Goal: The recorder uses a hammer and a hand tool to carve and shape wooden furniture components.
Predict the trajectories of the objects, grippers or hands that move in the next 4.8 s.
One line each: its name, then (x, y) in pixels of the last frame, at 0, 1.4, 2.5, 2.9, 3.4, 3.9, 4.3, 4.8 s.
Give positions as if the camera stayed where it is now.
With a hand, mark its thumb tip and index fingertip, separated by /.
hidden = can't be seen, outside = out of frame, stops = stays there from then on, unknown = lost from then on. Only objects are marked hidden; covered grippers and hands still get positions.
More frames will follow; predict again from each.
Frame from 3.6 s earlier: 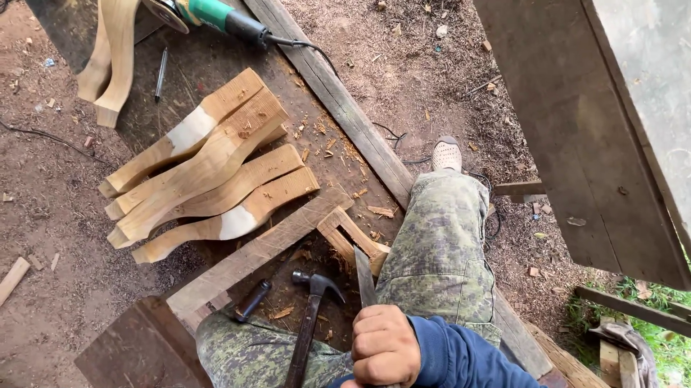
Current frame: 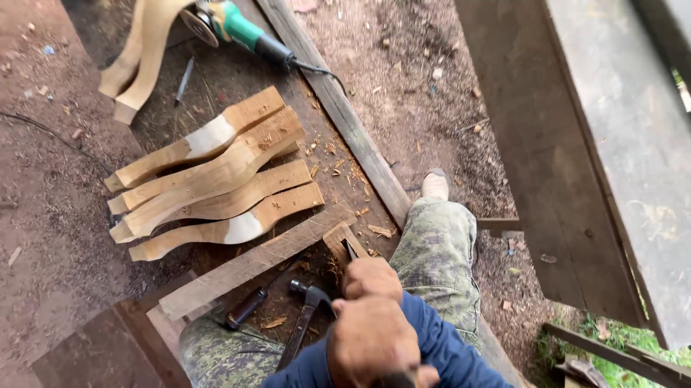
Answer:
claw hammer with dark handle: (299, 329) (287, 328) outside outside outside outside outside outside
large wood-handled chisel: (373, 302) (372, 296) (346, 278) hidden hidden hidden hidden hidden
right hand: (338, 311)/(351, 301) (339, 317)/(357, 301) (327, 300)/(319, 272) (338, 262)/(334, 238) (329, 283)/(338, 261) (332, 312)/(335, 284) (338, 292)/(347, 270) (351, 301)/(343, 283)

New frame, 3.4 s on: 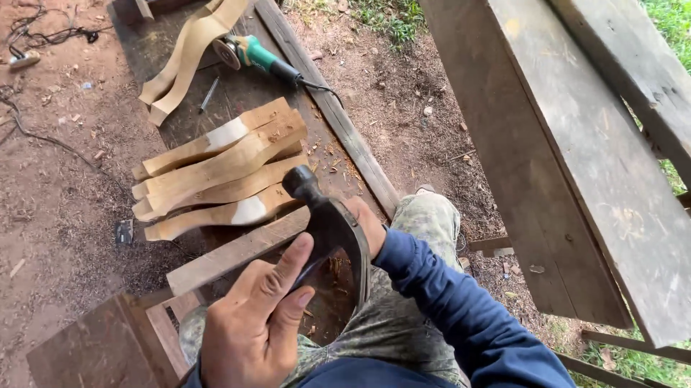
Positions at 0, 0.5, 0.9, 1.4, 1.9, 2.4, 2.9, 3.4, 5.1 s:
claw hammer with dark handle: (294, 276) (291, 286) (288, 291) (302, 289) (306, 297) (297, 313) (302, 325) (299, 321) (297, 298)
large wood-handled chisel: hidden hidden hidden hidden (379, 237) (374, 242) (394, 258) (401, 242) (311, 232)
wooden furniture leg with mortise slot: (338, 238) (338, 238) (338, 238) (338, 238) (338, 238) (338, 238) (338, 238) (338, 238) (382, 230)
left hand: (310, 287)/(308, 237) (297, 295)/(292, 243) (297, 305)/(293, 249) (322, 298)/(320, 243) (322, 309)/(328, 261) (307, 314)/(298, 288) (333, 311)/(329, 290) (336, 307)/(330, 294) (312, 268)/(299, 244)
right hand: (329, 247)/(336, 229) (332, 259)/(334, 241) (337, 251)/(344, 237) (347, 262)/(341, 246) (342, 258)/(347, 249) (358, 258)/(374, 255) (379, 260)/(389, 253) (369, 259)/(380, 252) (378, 256)/(395, 222)

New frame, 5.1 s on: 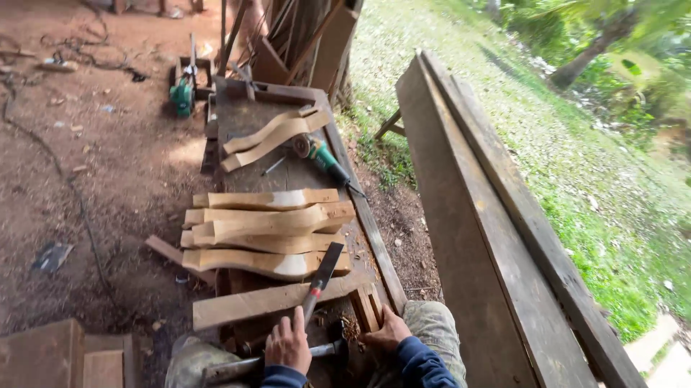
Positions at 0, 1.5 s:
large wood-handled chisel: (314, 293) (301, 267)
wooden furniture leg with mortise slot: (368, 310) (326, 283)
left hand: (303, 331)/(300, 302) (274, 291)/(266, 275)
right hand: (362, 333)/(378, 307) (328, 311)/(338, 293)

